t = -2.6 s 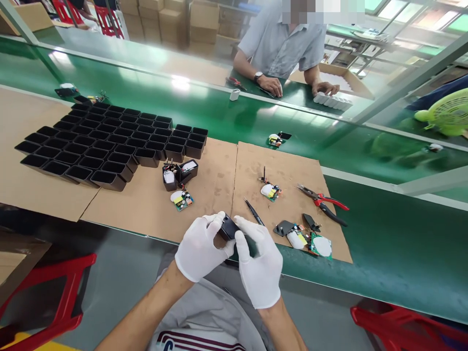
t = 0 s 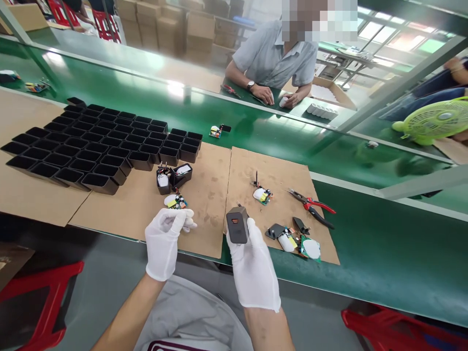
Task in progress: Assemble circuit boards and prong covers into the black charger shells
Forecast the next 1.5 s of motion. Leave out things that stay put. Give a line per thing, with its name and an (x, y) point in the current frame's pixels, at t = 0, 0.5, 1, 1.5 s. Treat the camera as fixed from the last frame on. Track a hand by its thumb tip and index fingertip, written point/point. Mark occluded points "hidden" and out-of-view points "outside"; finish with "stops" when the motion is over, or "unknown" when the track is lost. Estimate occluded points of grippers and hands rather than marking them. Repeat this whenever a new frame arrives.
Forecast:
black charger with prong cover fitted: hidden (218, 222) (229, 214) (216, 195)
left hand: (185, 210)/(185, 216) (185, 209)/(186, 215) (185, 208)/(187, 217) (170, 192)/(189, 201)

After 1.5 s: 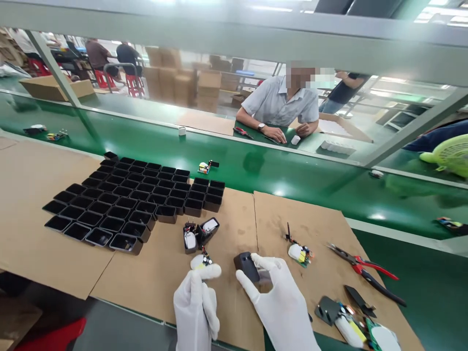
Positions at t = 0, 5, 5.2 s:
black charger with prong cover fitted: (246, 268) (177, 179) (177, 179)
circuit board with wired prong cover: (205, 168) (254, 301) (240, 279)
left hand: (197, 269)/(215, 273) outside (177, 295)/(175, 300)
right hand: (244, 270)/(253, 259) (256, 307)/(256, 299) (239, 285)/(241, 272)

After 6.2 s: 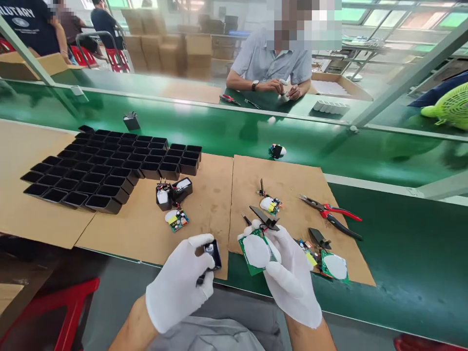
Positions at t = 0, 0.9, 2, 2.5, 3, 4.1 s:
black charger shell: (211, 257) (215, 247) stops
circuit board with wired prong cover: (257, 251) (250, 266) (229, 226) stops
left hand: (201, 271)/(212, 274) (226, 246)/(204, 231) (213, 275)/(231, 239) (221, 284)/(237, 257) (196, 266)/(209, 235) (220, 334)/outside
right hand: (266, 264)/(257, 228) (260, 267)/(251, 243) (198, 253)/(198, 251) (214, 265)/(203, 265) (220, 254)/(211, 262) (232, 286)/(226, 304)

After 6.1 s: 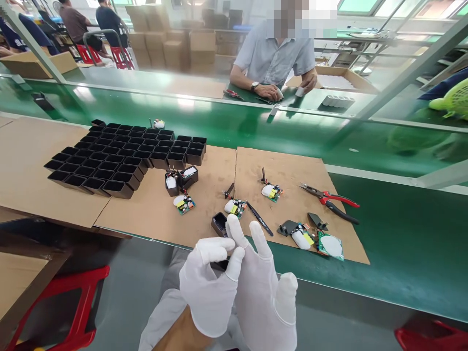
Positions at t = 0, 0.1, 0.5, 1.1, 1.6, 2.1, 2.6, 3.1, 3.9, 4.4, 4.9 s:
black charger shell: (220, 224) (220, 224) (220, 224) (220, 224) (220, 224) (220, 224) (220, 224) (220, 224) (220, 224) (222, 230) (226, 244)
circuit board with wired prong cover: (235, 207) (235, 207) (235, 207) (235, 207) (235, 207) (235, 207) (235, 207) (235, 207) (235, 207) (237, 202) (280, 254)
left hand: (233, 248)/(225, 254) (236, 252)/(233, 261) (236, 256)/(234, 281) (231, 266)/(209, 275) (229, 270)/(217, 279) unknown

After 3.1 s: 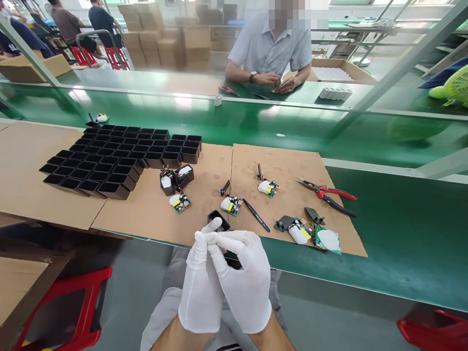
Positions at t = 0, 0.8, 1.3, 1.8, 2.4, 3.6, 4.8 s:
black charger shell: (219, 221) (219, 221) (218, 228) (218, 243) (230, 238) (237, 269) (238, 260)
circuit board with wired prong cover: (231, 205) (231, 205) (231, 198) (270, 247) (258, 245) (252, 272) (240, 259)
left hand: (205, 230)/(217, 225) (223, 240)/(202, 222) (225, 240)/(217, 215) (225, 257)/(217, 221) (230, 258)/(215, 261) (240, 290)/(209, 280) (239, 283)/(206, 270)
right hand: (214, 239)/(211, 239) (252, 215)/(252, 212) (226, 205)/(230, 196) (283, 272)/(267, 219) (273, 259)/(258, 223) (249, 322)/(254, 247) (223, 286)/(229, 235)

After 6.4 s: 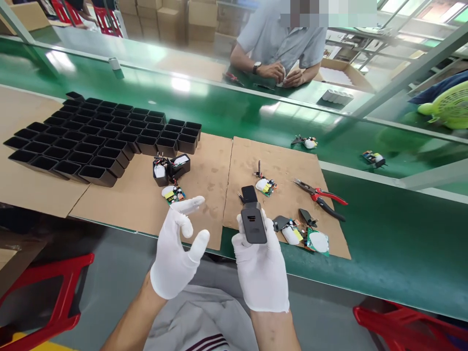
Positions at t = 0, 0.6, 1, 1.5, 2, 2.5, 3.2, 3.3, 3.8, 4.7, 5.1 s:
black charger shell: (253, 224) (218, 209) (213, 210) (210, 213) (217, 226) (207, 230) (200, 226) (201, 226) (200, 228) (197, 220) (204, 206)
circuit board with wired prong cover: (252, 214) (223, 208) (215, 209) (213, 205) (216, 213) (204, 218) (192, 215) (192, 216) (190, 215) (195, 211) (198, 203)
thin black pen-like tool: (250, 211) (250, 211) (250, 211) (250, 211) (250, 211) (252, 210) (232, 239) (233, 240) (232, 243) (261, 241) (243, 212)
left hand: (205, 227)/(188, 237) (195, 216)/(188, 223) (185, 212)/(183, 216) (208, 230)/(201, 204) (210, 221)/(222, 215) (206, 225)/(209, 219) (203, 230)/(197, 219) (204, 232)/(196, 220) (204, 237)/(191, 220) (199, 220)/(197, 213) (210, 211)/(198, 202)
right hand: (261, 224)/(257, 210) (219, 218)/(218, 205) (216, 219)/(209, 204) (218, 215)/(215, 201) (229, 223)/(226, 209) (250, 204)/(252, 206) (238, 228)/(227, 228) (239, 229)/(229, 229) (231, 237)/(217, 221) (250, 231)/(239, 221) (233, 214)/(237, 200)

